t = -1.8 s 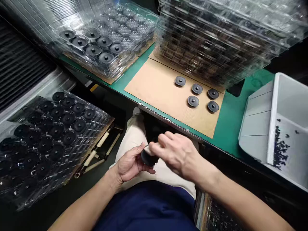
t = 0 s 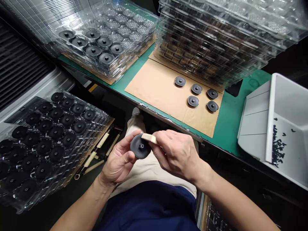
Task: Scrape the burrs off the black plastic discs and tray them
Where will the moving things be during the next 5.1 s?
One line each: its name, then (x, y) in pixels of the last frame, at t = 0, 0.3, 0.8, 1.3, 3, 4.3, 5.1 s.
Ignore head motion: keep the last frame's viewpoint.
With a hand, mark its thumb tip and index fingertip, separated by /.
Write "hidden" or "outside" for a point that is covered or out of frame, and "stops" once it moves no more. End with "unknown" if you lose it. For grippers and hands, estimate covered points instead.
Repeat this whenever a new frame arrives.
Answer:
cream scraping tool: (149, 138) (143, 140) (153, 143) (173, 113) hidden (177, 129) (174, 139)
black plastic disc: (141, 147) (141, 150) (138, 139) (145, 142) hidden hidden (81, 24)
black plastic disc: (180, 81) (180, 81) (180, 81) (180, 81) (180, 81) (173, 119) (159, 145)
left hand: (135, 151)/(137, 131) (141, 157)/(142, 134) (142, 152)/(135, 128) (154, 149)/(150, 127) (121, 26)/(120, 25) (186, 111)/(176, 113) (163, 158)/(161, 131)
right hand: (152, 144)/(157, 148) (149, 148)/(151, 149) (156, 148)/(162, 156) (173, 116)/(173, 119) unknown

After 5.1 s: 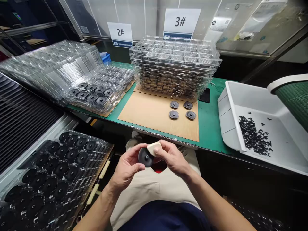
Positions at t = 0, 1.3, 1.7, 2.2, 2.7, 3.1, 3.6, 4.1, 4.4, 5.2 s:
cream scraping tool: (154, 149) (154, 162) (155, 152) (153, 152) (153, 151) (156, 152) (156, 152) (148, 156) (151, 154) (153, 154)
black plastic disc: (146, 157) (142, 158) (144, 155) (143, 154) (147, 161) (148, 160) (149, 160) (147, 164) (147, 162) (143, 151)
left hand: (145, 165)/(146, 145) (138, 151)/(143, 147) (139, 153)/(141, 145) (137, 150)/(142, 143) (141, 151)/(148, 149) (141, 152)/(148, 148) (142, 152)/(149, 150) (141, 150)/(152, 153) (141, 149)/(152, 153) (137, 147)/(142, 140)
right hand: (153, 149)/(156, 153) (157, 161)/(160, 167) (156, 160)/(159, 166) (155, 158)/(157, 162) (156, 157)/(156, 158) (159, 158)/(159, 161) (159, 159)/(161, 162) (157, 159)/(156, 159) (157, 156)/(156, 156) (156, 155)/(158, 159)

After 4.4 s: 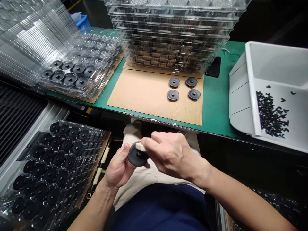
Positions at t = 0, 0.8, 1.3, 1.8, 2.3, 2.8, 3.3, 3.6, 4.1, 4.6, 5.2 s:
cream scraping tool: (141, 147) (144, 147) (139, 143) (137, 145) (140, 142) (126, 156) (135, 144) (142, 115) (150, 101) stops
black plastic disc: (138, 155) (133, 143) (132, 142) (126, 143) (129, 144) (132, 158) (123, 141) (131, 142) (138, 137) (134, 140) (135, 140)
left hand: (128, 142)/(143, 144) (123, 140)/(131, 130) (124, 145)/(127, 131) (116, 148)/(119, 131) (118, 146)/(124, 131) (123, 143)/(136, 141) (122, 151)/(114, 132) (122, 142)/(127, 127) (140, 136)/(138, 125) (134, 130)/(135, 130) (129, 146)/(135, 148)
right hand: (148, 150)/(148, 149) (147, 148)/(150, 151) (140, 148)/(144, 151) (143, 151)/(147, 155) (144, 149)/(149, 151) (139, 152)/(138, 152) (138, 149)/(144, 154) (144, 119)/(147, 120) (150, 102)/(154, 103) stops

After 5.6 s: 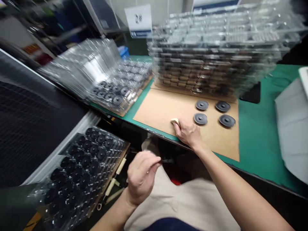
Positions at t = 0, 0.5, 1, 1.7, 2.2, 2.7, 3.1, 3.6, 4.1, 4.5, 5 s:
cream scraping tool: (175, 121) (173, 122) (172, 120) hidden hidden (174, 168) (180, 172) (180, 174) (175, 176) (174, 165) (171, 172)
black plastic disc: (142, 130) (125, 100) (129, 79) (130, 82) stops
black plastic disc: (200, 119) (200, 119) (200, 119) (200, 119) (198, 106) (157, 158) (168, 168) (161, 178) (161, 177) (159, 174) (158, 170)
left hand: (157, 162)/(161, 161) (121, 99)/(124, 98) (129, 76)/(126, 75) (196, 109)/(194, 105) (203, 106)/(198, 101) (154, 154)/(153, 148) (165, 179)/(163, 155) (156, 185)/(158, 159) (154, 170)/(160, 160) (151, 165)/(159, 158) (150, 162)/(158, 154)
right hand: (174, 123)/(178, 125) (172, 124)/(176, 126) (172, 122)/(175, 125) (173, 121)/(174, 118) (171, 123)/(173, 120) (173, 167)/(168, 164) (179, 171)/(179, 176) (181, 187)/(185, 197) (181, 184)/(193, 199) (179, 178)/(188, 190) (179, 178)/(186, 191)

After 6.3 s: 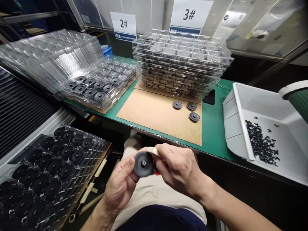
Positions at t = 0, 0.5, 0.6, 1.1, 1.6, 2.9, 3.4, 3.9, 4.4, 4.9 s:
cream scraping tool: (153, 151) (153, 158) (151, 154) (150, 161) (157, 156) (150, 158) (145, 151) (150, 151) (151, 152) (151, 155)
black plastic disc: (143, 164) (147, 163) (147, 164) (152, 169) (147, 161) (140, 153) (140, 156) stops
left hand: (135, 155)/(146, 150) (139, 155)/(148, 149) (138, 154)/(147, 148) (145, 154)/(157, 164) (139, 153)/(148, 149) (134, 153)/(137, 140) (134, 157)/(138, 144) (133, 160)/(132, 145) (134, 160)/(135, 145) (133, 158)/(135, 144)
right hand: (157, 159)/(159, 164) (159, 160)/(157, 163) (158, 161)/(158, 163) (162, 158)/(156, 161) (161, 157)/(163, 162) (154, 158)/(156, 163) (149, 157)/(153, 163) (151, 162)/(155, 168) (153, 163)/(157, 169) (154, 161)/(158, 166)

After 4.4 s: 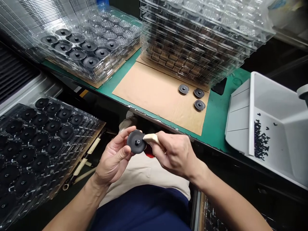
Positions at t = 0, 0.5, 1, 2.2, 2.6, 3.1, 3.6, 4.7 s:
cream scraping tool: (151, 138) (150, 141) (138, 154) (155, 147) (146, 145) (143, 141) (150, 134) (148, 89)
black plastic disc: (137, 141) (137, 141) (139, 165) (144, 151) (144, 151) (139, 142) (138, 144) hidden
left hand: (131, 146)/(133, 129) (130, 144)/(133, 128) (133, 149)/(145, 156) (137, 143)/(144, 138) (138, 146)/(146, 137) (142, 155)/(133, 130) (134, 149)/(134, 126) unknown
right hand: (153, 151)/(156, 157) (153, 148)/(157, 153) (150, 153)/(148, 154) (161, 149)/(167, 155) (155, 150)/(158, 154) (145, 151)/(142, 153) (153, 137)/(151, 137) (149, 92)/(150, 94)

